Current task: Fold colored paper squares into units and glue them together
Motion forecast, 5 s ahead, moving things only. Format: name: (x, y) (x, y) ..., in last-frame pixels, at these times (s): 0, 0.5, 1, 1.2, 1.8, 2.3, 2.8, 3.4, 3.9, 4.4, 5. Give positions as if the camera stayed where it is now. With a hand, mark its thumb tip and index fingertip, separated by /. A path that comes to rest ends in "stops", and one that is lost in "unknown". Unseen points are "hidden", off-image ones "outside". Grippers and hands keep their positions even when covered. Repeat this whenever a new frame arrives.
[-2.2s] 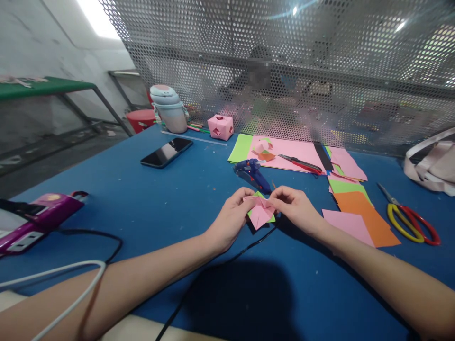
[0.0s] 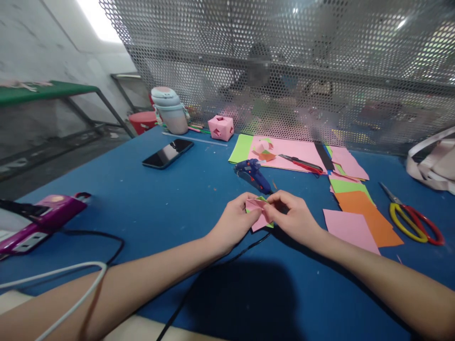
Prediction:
blue hot glue gun: (252, 172) (252, 172) (252, 172) (252, 172) (252, 172) (255, 164) (289, 210) (287, 216) stops
left hand: (263, 211)/(264, 205) (258, 212)/(263, 208) (264, 209)/(267, 206) (267, 208)/(265, 208) (266, 208)/(266, 212) (260, 201)/(260, 206) stops
right hand: (267, 207)/(267, 210) (270, 204)/(267, 213) (270, 205)/(265, 210) (270, 204)/(267, 210) (274, 193)/(266, 193) (258, 177)/(254, 174) (289, 222)/(292, 221) (291, 226)/(290, 224) (296, 228)/(294, 227) (294, 228)/(293, 227) (297, 228)/(297, 227)

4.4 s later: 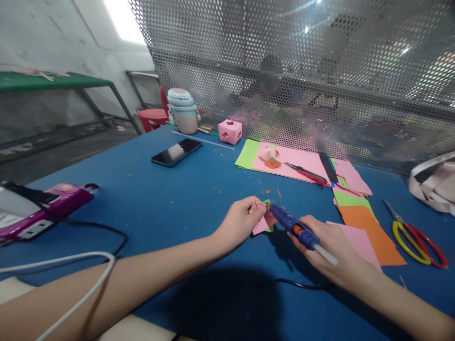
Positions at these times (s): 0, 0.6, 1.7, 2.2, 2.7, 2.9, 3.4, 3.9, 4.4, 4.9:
folded pink and green paper piece: (263, 217) (264, 217) (263, 219) (264, 219) (264, 220) (264, 219) (265, 218) (263, 215) (264, 215) (272, 234)
blue hot glue gun: (294, 227) (296, 228) (293, 229) (295, 228) (295, 230) (296, 229) (301, 224) (309, 213) (298, 193) (299, 195)
left hand: (266, 207)/(265, 216) (266, 207)/(265, 215) (267, 208)/(266, 216) (267, 208)/(266, 216) (267, 208)/(266, 216) (267, 208)/(266, 216) (266, 207)/(266, 215) (265, 206)/(264, 212) (266, 206)/(265, 211) (279, 219)/(275, 225)
right hand: (299, 238)/(297, 237) (301, 238)/(301, 238) (301, 240)/(299, 238) (303, 237)/(300, 236) (302, 239)/(301, 239) (303, 238)/(302, 238) (301, 234)/(305, 236) (302, 222)/(308, 229) (301, 202)/(306, 206) (280, 223)/(280, 224)

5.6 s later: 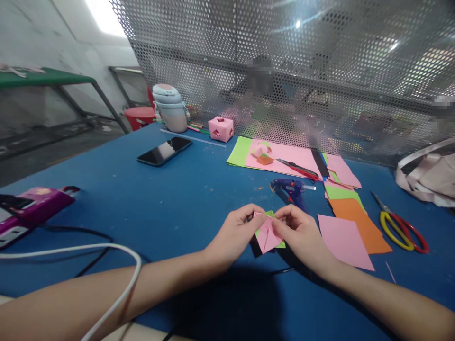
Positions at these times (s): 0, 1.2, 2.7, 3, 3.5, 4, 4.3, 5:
folded pink and green paper piece: (268, 233) (268, 240) (270, 229) (268, 232) (271, 230) (266, 233) (266, 235) (264, 220)
left hand: (266, 215)/(267, 222) (270, 221)/(270, 226) (273, 220)/(266, 220) (271, 215)/(272, 222) (269, 215)/(266, 223) (270, 220)/(266, 223) (271, 224)/(267, 224) (264, 217)/(262, 214)
right hand: (273, 221)/(275, 223) (275, 223)/(272, 226) (279, 217)/(277, 226) (276, 220)/(276, 228) (276, 221)/(274, 221) (275, 222)/(270, 224) (276, 224)/(271, 226) (290, 199)/(291, 198)

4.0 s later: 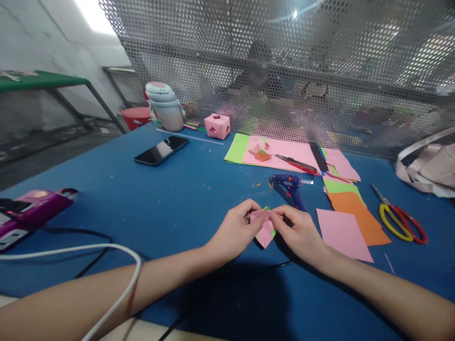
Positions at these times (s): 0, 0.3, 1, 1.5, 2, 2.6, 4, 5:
folded pink and green paper piece: (264, 228) (264, 230) (261, 216) (250, 205) (251, 209) stops
blue hot glue gun: (287, 186) (287, 186) (288, 183) (289, 207) (284, 215) (283, 218) (287, 211) (289, 212)
left hand: (267, 215)/(264, 219) (268, 219)/(264, 219) (262, 213)/(260, 210) (253, 203)/(250, 200) (255, 205)/(253, 204) (255, 206)/(254, 206) (256, 206)/(259, 205) (257, 204)/(259, 204)
right hand: (272, 217)/(268, 219) (273, 219)/(268, 221) (288, 194)/(289, 193) (286, 218)/(288, 217) (286, 225)/(285, 223) (286, 225)/(288, 226) (286, 220)/(291, 223) (287, 221)/(293, 225)

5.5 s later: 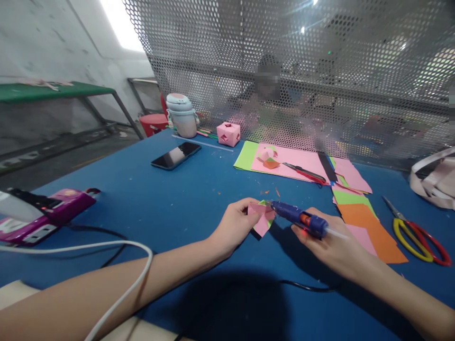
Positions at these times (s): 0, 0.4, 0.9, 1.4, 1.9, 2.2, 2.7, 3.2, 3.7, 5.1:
folded pink and green paper piece: (262, 218) (263, 216) (272, 229) (277, 239) (277, 240) (277, 241) (277, 246) (278, 253) (279, 233) (272, 242)
blue hot glue gun: (301, 218) (301, 197) (304, 200) stops
left hand: (266, 212)/(268, 211) (264, 214)/(264, 210) (275, 225)/(271, 221) (281, 231)/(276, 229) (277, 224)/(276, 229) (274, 222)/(276, 230) (276, 225)/(278, 231) (277, 237)/(278, 242) (272, 226)/(270, 229) (276, 222)/(279, 231)
right hand: (297, 227)/(300, 231) (302, 200)/(300, 201) (295, 228)/(297, 224) (281, 227)/(282, 232) (281, 227)/(281, 226) (284, 228)/(280, 226) (289, 233)/(278, 234) (283, 235)/(283, 244) (287, 226)/(283, 225) (283, 233)/(283, 242)

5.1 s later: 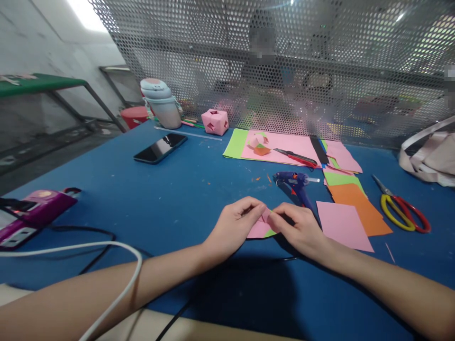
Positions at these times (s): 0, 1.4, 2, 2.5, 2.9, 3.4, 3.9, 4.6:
folded pink and green paper piece: (262, 225) (264, 224) (265, 225) (265, 232) (260, 205) (235, 150) (237, 161) (230, 283)
blue hot glue gun: (292, 183) (292, 183) (292, 183) (292, 183) (292, 183) (292, 183) (292, 183) (224, 167)
left hand: (264, 206)/(268, 215) (267, 209)/(269, 209) (264, 216)/(258, 219) (267, 220)/(264, 219) (261, 205)/(263, 192) (237, 160)/(240, 143) (239, 167)/(241, 156) (220, 278)/(241, 257)
right hand: (272, 216)/(273, 225) (276, 210)/(273, 218) (272, 218)/(278, 228) (273, 218)/(278, 231) (289, 204)/(283, 199) (329, 167)/(326, 173) (319, 183)/(311, 183) (221, 180)/(229, 184)

